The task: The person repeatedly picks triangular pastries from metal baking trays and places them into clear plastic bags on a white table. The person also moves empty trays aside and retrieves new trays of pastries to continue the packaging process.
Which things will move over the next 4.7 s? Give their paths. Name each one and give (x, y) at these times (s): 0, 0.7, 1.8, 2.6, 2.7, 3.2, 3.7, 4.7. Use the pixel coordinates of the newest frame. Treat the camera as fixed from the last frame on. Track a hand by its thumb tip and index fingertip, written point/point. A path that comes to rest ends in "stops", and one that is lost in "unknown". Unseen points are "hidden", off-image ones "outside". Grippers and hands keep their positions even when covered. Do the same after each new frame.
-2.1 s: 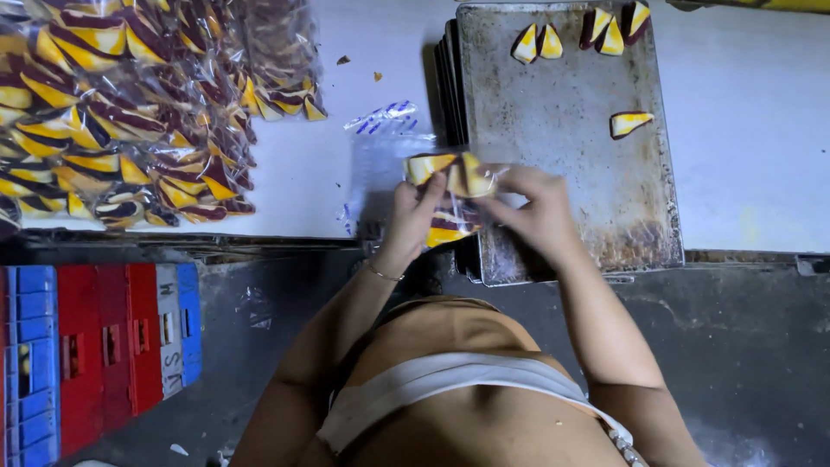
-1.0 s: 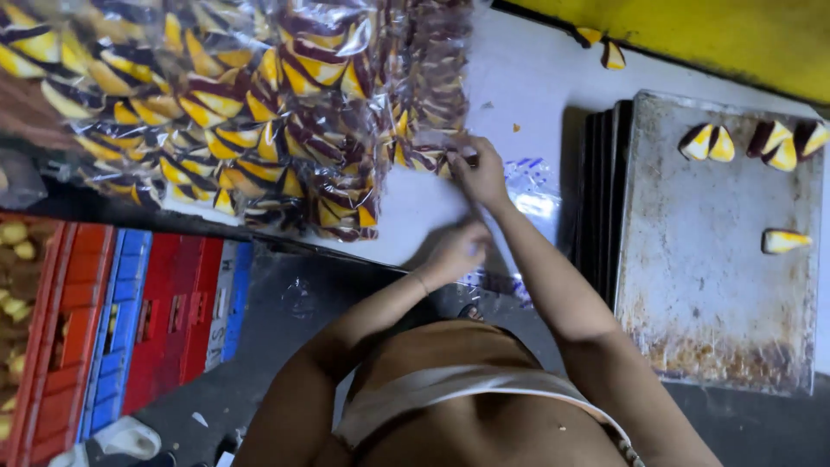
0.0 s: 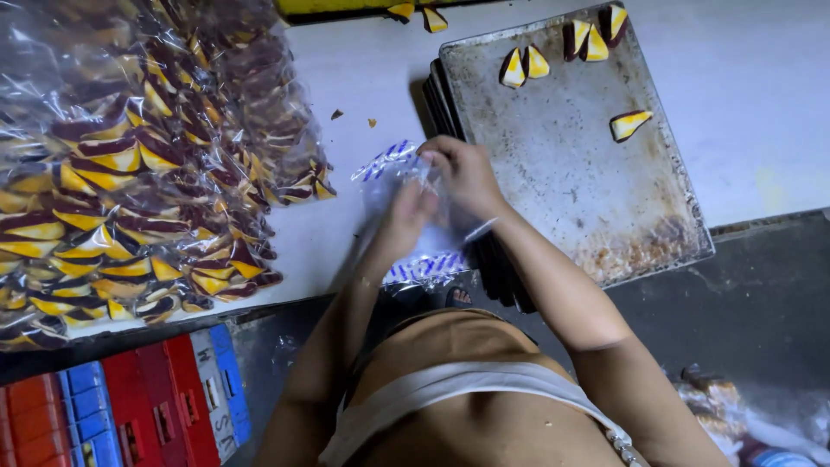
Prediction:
clear plastic pastry bag: (434, 208) (412, 265) (397, 221) (382, 225) (388, 233) (405, 240) (396, 233) (379, 217)
triangular yellow-purple pastry: (512, 69) (539, 133) hidden hidden hidden hidden hidden hidden
triangular yellow-purple pastry: (629, 125) (629, 125) (401, 239) (383, 242) (390, 251) (412, 257) (396, 248) (386, 240)
triangular yellow-purple pastry: (537, 64) (537, 64) (537, 64) (529, 88) (520, 102) (522, 106) (521, 118) hidden
triangular yellow-purple pastry: (576, 38) (576, 38) (576, 38) (576, 38) (576, 38) (558, 72) (521, 109) (354, 198)
triangular yellow-purple pastry: (594, 45) (594, 45) (594, 45) (594, 45) (594, 45) (594, 45) (594, 45) (538, 102)
left hand: (426, 199)/(431, 194) (390, 254)/(408, 245) (407, 191)/(387, 163) (378, 209)/(382, 211) (382, 217)/(389, 218) (396, 224)/(399, 220) (376, 210)/(385, 210) (368, 201)/(378, 205)
right hand: (426, 149)/(421, 148) (537, 144)/(532, 125) (409, 253)/(401, 231) (512, 109)/(513, 75) (519, 100)/(529, 101) (561, 76)/(569, 51) (515, 130)/(522, 106) (540, 117)/(549, 106)

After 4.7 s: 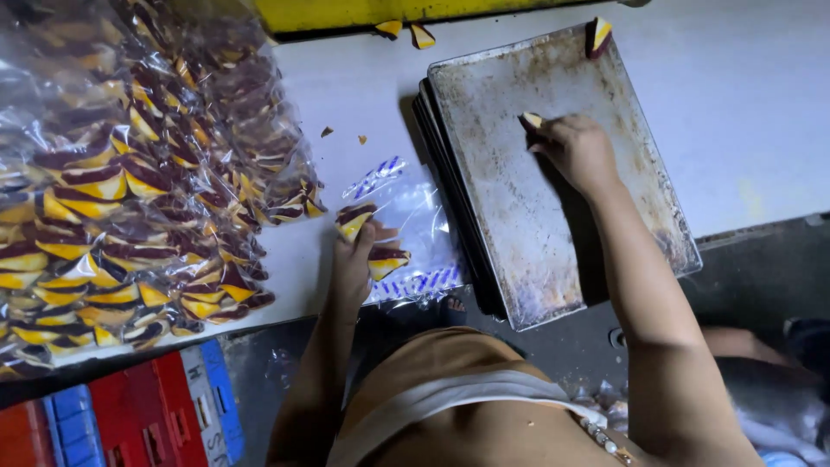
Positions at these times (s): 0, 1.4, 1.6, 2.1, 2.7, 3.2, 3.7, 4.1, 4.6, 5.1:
empty metal baking tray: (560, 171) (560, 171) (560, 171) (560, 171) (560, 171) (559, 170) (559, 179) (658, 157) (739, 178) (752, 200)
clear plastic pastry bag: (379, 240) (404, 251) (372, 252) (312, 258) (292, 232) stops
clear plastic pastry bag: hidden hidden hidden hidden hidden hidden hidden (453, 267) (482, 363) (516, 376)
triangular yellow-purple pastry: (386, 263) (419, 281) (387, 284) (327, 278) hidden hidden hidden hidden hidden hidden
triangular yellow-purple pastry: (354, 222) (379, 242) (350, 242) (290, 253) hidden hidden hidden hidden hidden hidden
triangular yellow-purple pastry: (598, 36) (423, 233) (399, 232) hidden hidden hidden hidden hidden hidden hidden
left hand: (368, 224)/(378, 227) (404, 240)/(400, 230) (376, 247)/(376, 238) (312, 237)/(326, 233) (315, 252)/(305, 250) (391, 262)/(403, 255) (411, 231)/(410, 225) (446, 271)/(451, 267) (467, 335)/(474, 330) (496, 344)/(492, 344)
right hand: (536, 137)/(544, 126) (431, 245)/(420, 225) (394, 248)/(392, 232) (346, 250)/(371, 214) (334, 233)/(337, 212) (558, 287)/(546, 304) (589, 298)/(584, 306) (746, 266)/(756, 260) (759, 262)/(765, 277) (531, 354)/(525, 362)

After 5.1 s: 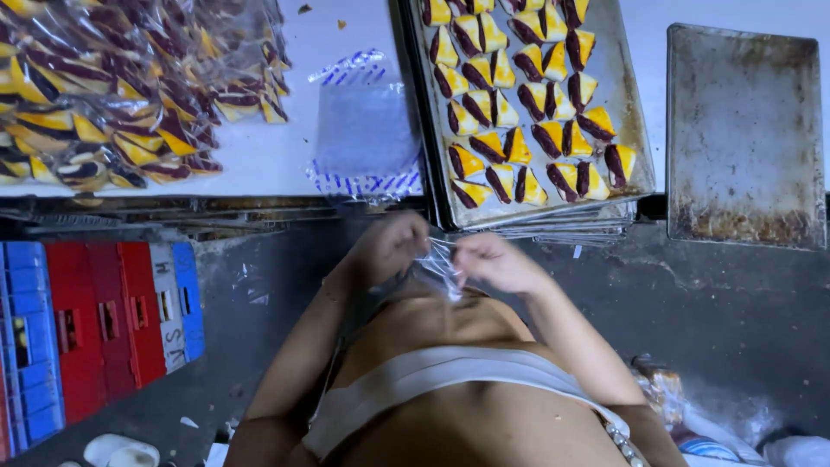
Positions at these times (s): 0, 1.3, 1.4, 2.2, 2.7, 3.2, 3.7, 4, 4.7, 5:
clear plastic pastry bag: (437, 270) (385, 235) (396, 240) (435, 273) (376, 219) (367, 198) (360, 191) (367, 200) (396, 227) (418, 225)
triangular yellow-purple pastry: (469, 193) (440, 189) (439, 193) (418, 295) (354, 239) (339, 205) (349, 213) (356, 222) (395, 259) (421, 256)
triangular yellow-purple pastry: (529, 188) (529, 188) (529, 188) (529, 188) (491, 190) hidden hidden hidden hidden hidden
triangular yellow-purple pastry: (563, 180) (563, 180) (563, 180) (563, 180) (563, 180) (492, 187) (343, 167) (346, 174) (371, 213) (400, 205)
triangular yellow-purple pastry: (464, 162) (464, 162) (464, 162) (464, 162) (464, 162) (464, 162) (456, 164) (462, 187) hidden hidden
triangular yellow-purple pastry: (488, 147) (488, 147) (488, 147) (488, 147) (488, 147) (488, 147) (488, 147) (488, 147) (494, 170) (429, 225)
left hand: (422, 234)/(420, 235) (364, 205)/(387, 206) (383, 211)/(406, 206) (432, 250)/(431, 249) (365, 194)/(364, 197) (350, 160)/(358, 164) (374, 178)/(374, 182) (369, 182)/(366, 187) (399, 214)/(397, 212) (423, 205)/(414, 200)
right hand: (456, 248)/(450, 258) (446, 210)/(453, 192) (437, 221)/(440, 202) (442, 297)/(442, 290) (502, 205)/(509, 188) (489, 201)/(502, 182) (431, 177)/(443, 162) (474, 175)/(477, 173) (495, 176)/(508, 164) (434, 226)/(435, 198)

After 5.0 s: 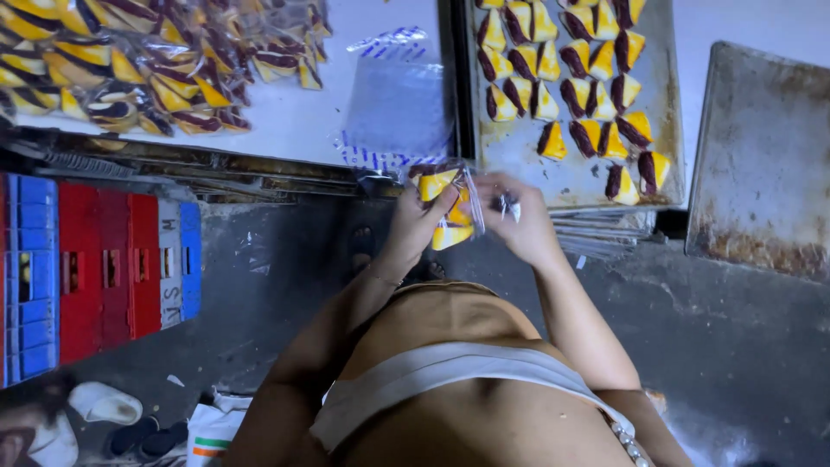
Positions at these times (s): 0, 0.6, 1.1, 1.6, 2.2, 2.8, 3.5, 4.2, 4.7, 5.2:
clear plastic pastry bag: (451, 205) (323, 146) (285, 82) stops
clear plastic pastry bag: hidden hidden hidden (390, 137) (425, 212) (437, 235) (423, 170) (455, 154) (449, 186) (474, 212)
triangular yellow-purple pastry: (451, 236) (336, 166) hidden hidden hidden hidden hidden hidden hidden hidden
triangular yellow-purple pastry: (436, 183) (288, 125) hidden hidden hidden hidden hidden hidden hidden hidden
triangular yellow-purple pastry: (460, 208) (329, 144) hidden hidden hidden hidden hidden hidden hidden hidden
triangular yellow-purple pastry: (585, 136) (585, 136) (585, 136) (585, 136) (585, 136) (584, 139) (510, 151) (430, 163) (431, 198) (461, 229)
triangular yellow-purple pastry: (621, 185) (621, 185) (621, 185) (621, 185) (621, 185) (621, 185) (621, 185) (599, 171) (581, 180) hidden
triangular yellow-purple pastry: (652, 171) (652, 171) (652, 171) (652, 171) (652, 171) (652, 171) (652, 171) (652, 171) (647, 161) (517, 196)
left hand: (458, 186)/(448, 181) (299, 111)/(302, 110) (395, 160)/(398, 160) (393, 131)/(394, 132) (410, 174)/(407, 189) (403, 201)/(431, 189) (468, 193)/(473, 181) (459, 135)/(452, 138) (444, 159)/(441, 165) (473, 189)/(471, 190)
right hand: (468, 207)/(473, 180) (344, 123)/(347, 123) (363, 77)/(366, 67) (400, 150)/(399, 119) (474, 203)/(482, 201) (558, 150)/(576, 133) (448, 184)/(448, 173) (580, 177)/(601, 156) (630, 179)/(662, 162) (527, 212)/(536, 201)

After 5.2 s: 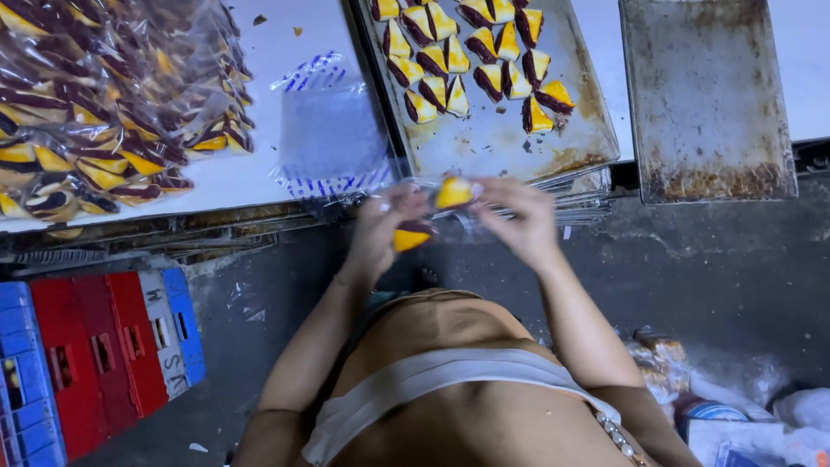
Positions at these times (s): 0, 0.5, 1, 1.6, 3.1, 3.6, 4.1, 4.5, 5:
clear plastic pastry bag: (421, 218) (342, 195) (332, 180) (315, 168) (218, 169) stops
clear plastic pastry bag: hidden hidden hidden hidden (324, 158) (410, 143) (393, 210) (373, 193) (340, 204)
triangular yellow-purple pastry: (411, 237) (337, 225) (320, 208) (303, 196) hidden hidden hidden hidden hidden
triangular yellow-purple pastry: (454, 193) (307, 183) (305, 162) (296, 149) hidden hidden hidden hidden hidden
triangular yellow-purple pastry: (419, 108) (422, 107) (449, 150) hidden hidden hidden hidden hidden hidden
triangular yellow-purple pastry: (489, 80) (489, 80) (488, 80) (324, 163) hidden hidden hidden hidden hidden
left hand: (417, 196)/(418, 197) (329, 184)/(337, 188) (322, 169)/(336, 167) (320, 154)/(320, 146) (317, 142)/(317, 132) (326, 137)/(337, 116) (411, 222)/(403, 162) (373, 206)/(377, 183) (319, 167)/(322, 171)
right hand: (473, 205)/(477, 193) (422, 122)/(433, 104) (496, 85)/(498, 63) (325, 174)/(335, 150) (339, 140)/(330, 133) (466, 149)/(459, 151) (407, 211)/(408, 210) (386, 200)/(383, 201) (369, 159)/(385, 174)

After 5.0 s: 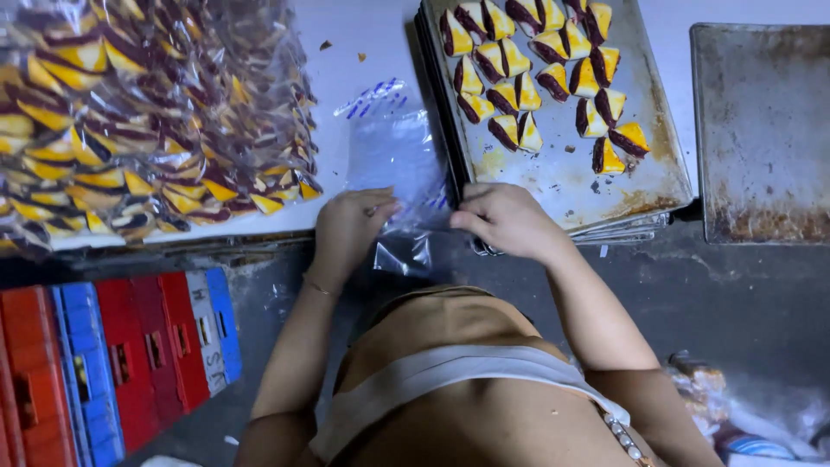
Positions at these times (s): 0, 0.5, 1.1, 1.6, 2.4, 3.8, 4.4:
clear plastic pastry bag: (415, 240) (394, 206) (415, 216) (457, 229) (430, 236) (383, 177) (416, 214)
triangular yellow-purple pastry: (504, 131) (509, 174) hidden hidden hidden hidden hidden
triangular yellow-purple pastry: (607, 157) (607, 157) (508, 174) (469, 225) (421, 256) (380, 202) (410, 244)
triangular yellow-purple pastry: (590, 119) (590, 119) (590, 119) (590, 119) (590, 119) (355, 154) (387, 194)
left hand: (393, 200)/(394, 204) (367, 189)/(393, 188) (394, 197)/(419, 193) (479, 210)/(481, 193) (409, 215)/(408, 218) (380, 155)/(384, 161) (395, 198)/(406, 204)
right hand: (452, 202)/(465, 215) (530, 166)/(533, 164) (510, 193)/(511, 177) (474, 240)/(471, 223) (511, 154)/(514, 132) (425, 156)/(442, 136) (612, 138)/(627, 117)

